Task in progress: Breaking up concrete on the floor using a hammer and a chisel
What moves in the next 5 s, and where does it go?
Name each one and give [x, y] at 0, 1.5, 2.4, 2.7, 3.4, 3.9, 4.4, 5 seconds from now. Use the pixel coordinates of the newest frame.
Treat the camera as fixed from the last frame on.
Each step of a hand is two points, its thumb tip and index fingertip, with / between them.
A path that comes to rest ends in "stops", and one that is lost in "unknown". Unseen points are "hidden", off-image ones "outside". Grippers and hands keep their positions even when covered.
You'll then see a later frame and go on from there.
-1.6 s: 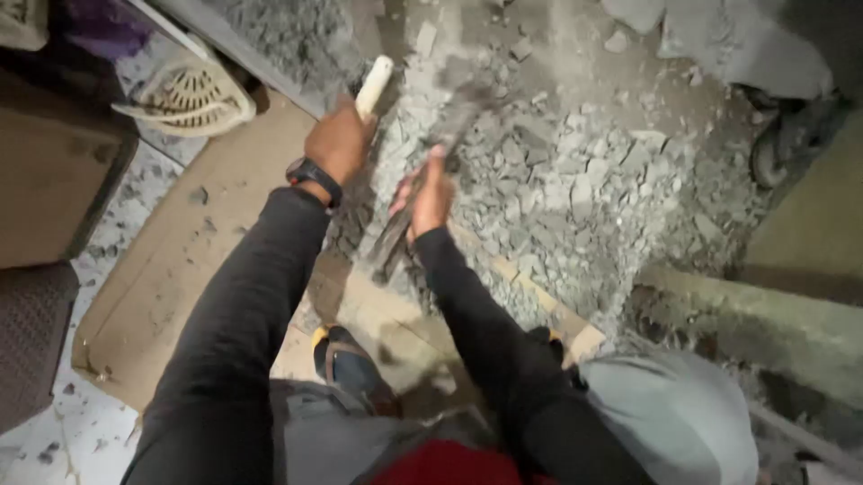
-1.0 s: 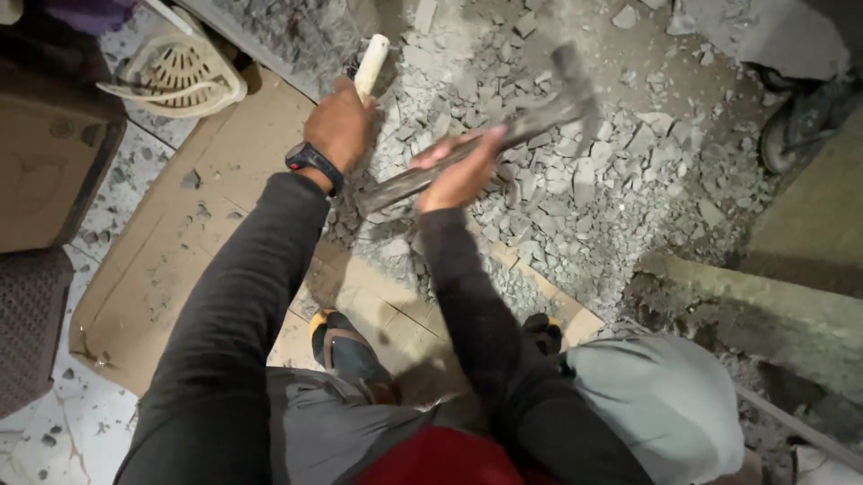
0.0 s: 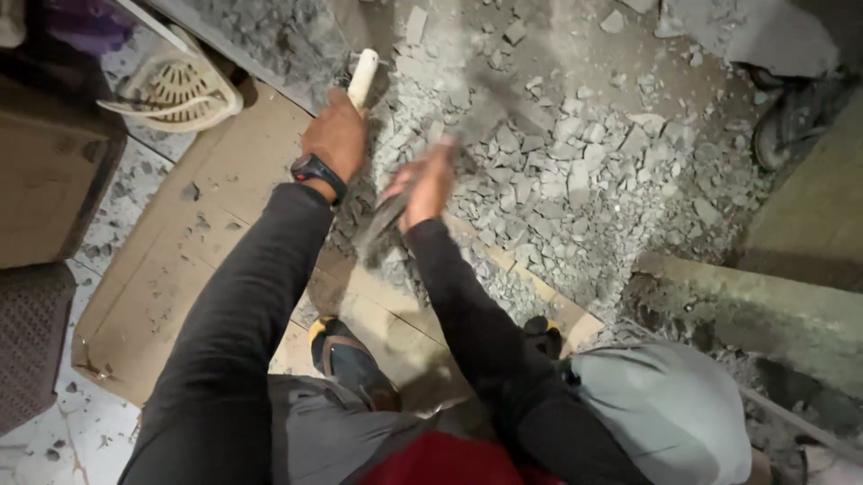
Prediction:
claw hammer: [434, 164] [390, 200] [405, 219] [410, 210] [410, 145] [415, 148] [433, 157] [469, 147]
white-handled chisel: [359, 86] [356, 156] [343, 107] [347, 86] [363, 74] stops
left hand: [364, 114]/[342, 113] [337, 179]/[328, 162] [338, 138]/[321, 126] [347, 114]/[324, 113] [366, 106]/[346, 106] [365, 103]/[344, 106] stops
right hand: [461, 135]/[422, 154] [379, 187]/[383, 202] [387, 211]/[395, 216] [397, 193]/[402, 208] [426, 137]/[386, 167] [442, 137]/[396, 166] [476, 136]/[426, 152] [517, 144]/[462, 141]

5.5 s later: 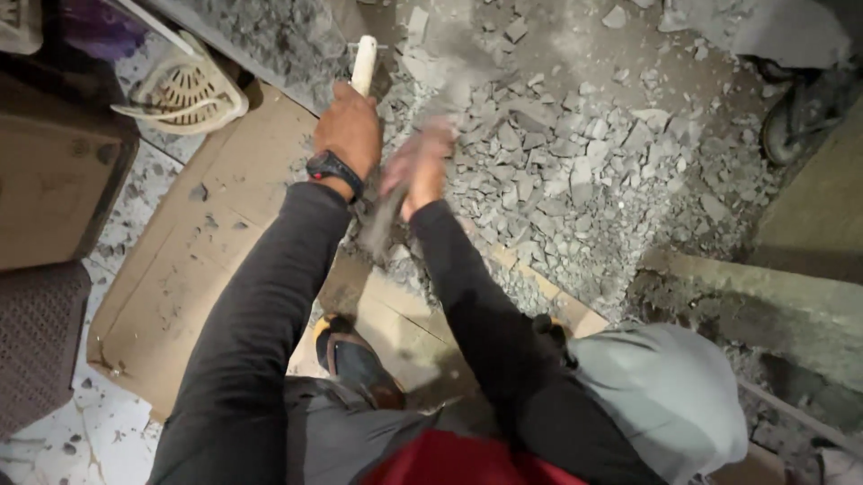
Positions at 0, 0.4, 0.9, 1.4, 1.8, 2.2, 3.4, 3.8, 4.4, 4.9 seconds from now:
claw hammer: [423, 155] [466, 145] [421, 162] [450, 166] [424, 211] [433, 200] [407, 144] [413, 147] [422, 147] [419, 154]
white-handled chisel: [361, 74] [360, 79] [359, 81] [365, 168] [337, 124] [347, 86] [360, 77] [358, 75] [352, 79] [352, 80]
left hand: [370, 101]/[347, 103] [367, 104]/[344, 108] [370, 110]/[347, 113] [359, 179]/[345, 174] [331, 152]/[314, 136] [351, 108]/[339, 108] [366, 95]/[355, 104] [361, 96]/[352, 105] [357, 97]/[354, 112] [358, 101]/[346, 111]
right hand: [440, 130]/[403, 150] [508, 135]/[456, 142] [439, 137]/[412, 163] [454, 130]/[447, 146] [414, 186]/[415, 197] [423, 177]/[427, 188] [425, 126]/[393, 166] [446, 137]/[405, 164] [434, 133]/[402, 168] [431, 143]/[395, 177]

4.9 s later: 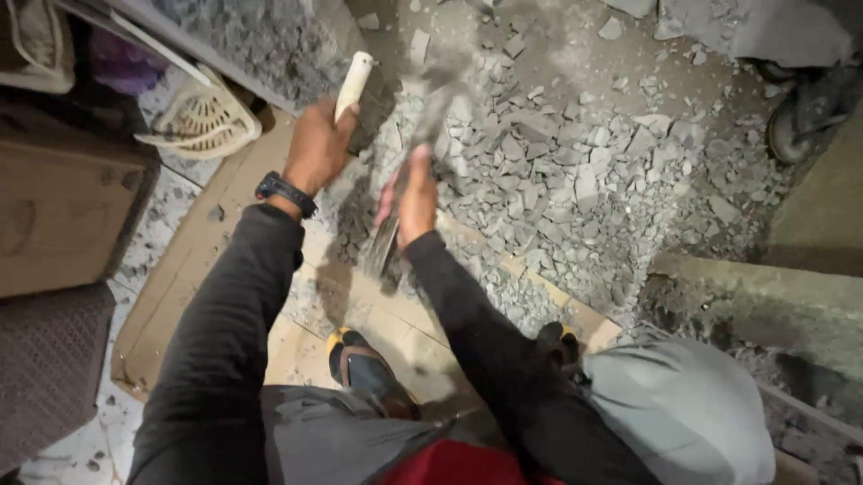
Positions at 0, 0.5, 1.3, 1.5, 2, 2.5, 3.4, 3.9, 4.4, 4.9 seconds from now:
claw hammer: [415, 159] [407, 149] [443, 168] [422, 153] [430, 150] [421, 141] [401, 154] [424, 190] [434, 210] [420, 197]
white-handled chisel: [349, 90] [348, 92] [344, 98] [341, 97] [336, 98] [332, 92] [320, 98] [380, 191] [322, 102] [323, 98]
left hand: [356, 110]/[344, 121] [355, 108]/[347, 121] [345, 116]/[344, 126] [341, 116]/[341, 127] [339, 114]/[335, 133] [331, 113]/[334, 137] [320, 118]/[327, 131] [361, 207]/[374, 207] [329, 124]/[316, 115] [322, 119]/[314, 120]
right hand: [426, 147]/[393, 182] [410, 140]/[391, 176] [442, 172]/[405, 190] [423, 152]/[399, 186] [434, 149]/[410, 179] [419, 143]/[396, 172] [380, 174]/[389, 199] [407, 197]/[410, 209] [416, 221]/[423, 219] [411, 190]/[416, 220]

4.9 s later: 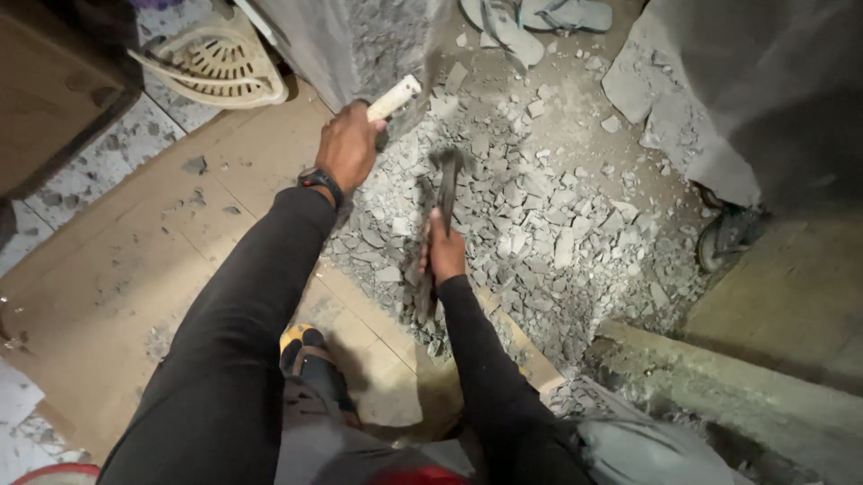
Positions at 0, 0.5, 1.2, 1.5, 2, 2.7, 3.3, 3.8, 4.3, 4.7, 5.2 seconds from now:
claw hammer: [440, 222] [450, 162] [507, 179] [459, 172] [456, 236] [478, 174] [464, 141] [472, 139] [460, 142] stops
white-handled chisel: [386, 104] [391, 100] [396, 99] [390, 108] [404, 133] [405, 81] [403, 83] [397, 82] stops
left hand: [379, 122]/[367, 119] [378, 112]/[362, 104] [385, 113]/[367, 112] [383, 128]/[366, 130] [385, 152]/[375, 142] [392, 105]/[384, 115] [388, 113]/[379, 108] [384, 108]/[371, 108] [383, 112]/[371, 106] [388, 106]/[372, 106] [386, 102]/[370, 106]
right hand: [434, 213]/[427, 241] [450, 182]/[441, 202] [500, 212]/[470, 201] [460, 177]/[449, 209] [434, 238]/[439, 238] [481, 173]/[459, 192] [460, 165]/[451, 169] [469, 156]/[460, 183] [458, 163]/[448, 178] [464, 164]/[459, 192] [459, 162]/[456, 192]

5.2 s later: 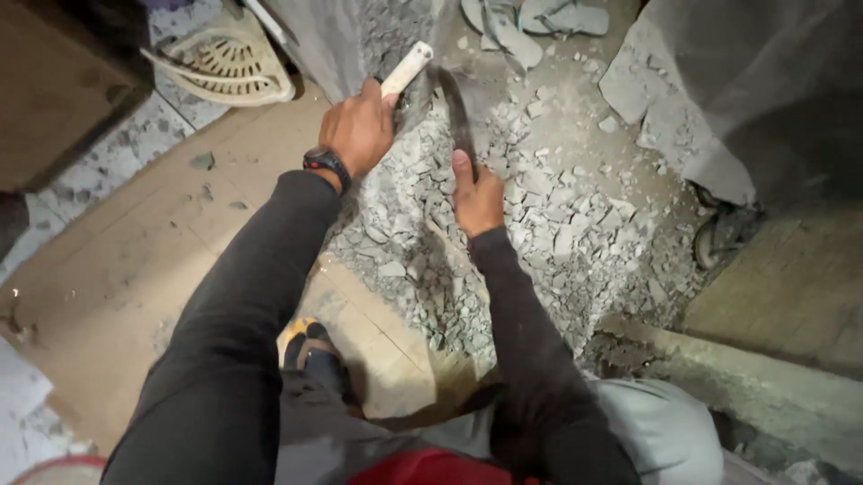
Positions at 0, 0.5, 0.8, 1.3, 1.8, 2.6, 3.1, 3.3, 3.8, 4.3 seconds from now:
claw hammer: [462, 141] [454, 225] [454, 236] [466, 201] [458, 183] [451, 179] [463, 188] [450, 176] [465, 217] [465, 212]
white-handled chisel: [399, 77] [429, 144] [433, 120] [425, 97] [442, 105] [446, 101] [441, 100] [442, 97] [436, 101] [433, 104]
left hand: [388, 99]/[373, 103] [429, 165]/[437, 144] [424, 145]/[411, 132] [419, 125]/[399, 125] [431, 127]/[412, 122] [439, 124]/[416, 122] [438, 123]/[414, 124] [439, 120]/[416, 120] [427, 125]/[407, 122] [422, 129]/[407, 123]
right hand: [458, 157]/[456, 187] [442, 220]/[442, 239] [440, 233]/[440, 245] [466, 184]/[453, 206] [482, 173]/[440, 185] [474, 169]/[429, 188] [504, 178]/[457, 186] [469, 160]/[429, 186] [484, 188]/[460, 209] [479, 186]/[461, 210]

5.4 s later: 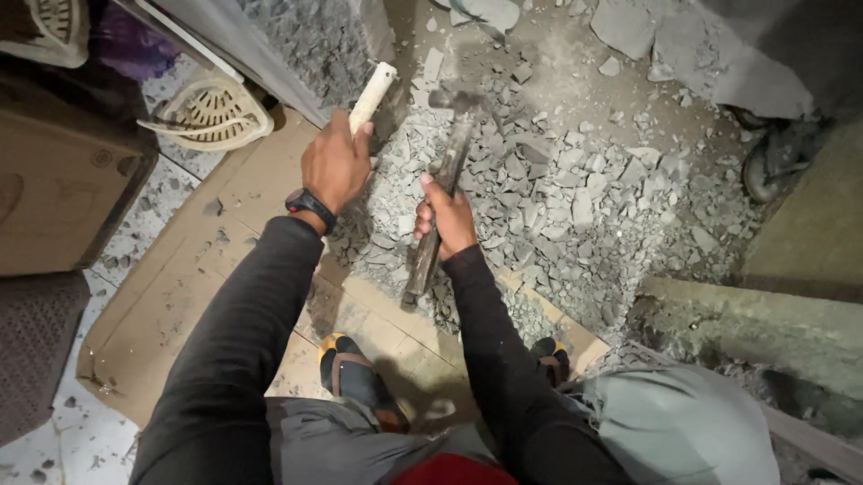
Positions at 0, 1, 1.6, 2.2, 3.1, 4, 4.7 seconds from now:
claw hammer: [444, 186] [480, 143] [453, 147] [414, 148] [425, 179] [425, 154] [458, 146]
white-handled chisel: [368, 101] [372, 126] [368, 91] [373, 100] [360, 103] [347, 93] [349, 101]
left hand: [367, 128]/[348, 135] [366, 149]/[345, 146] [367, 116]/[344, 120] [376, 124]/[352, 117] [359, 129]/[335, 130] [348, 113]/[328, 124] [352, 122]/[327, 130]
right hand: [425, 173]/[431, 198] [486, 151]/[450, 185] [464, 170]/[427, 193] [429, 145]/[402, 188] [409, 179]/[415, 211] [425, 154]/[425, 190] [452, 169]/[436, 190]

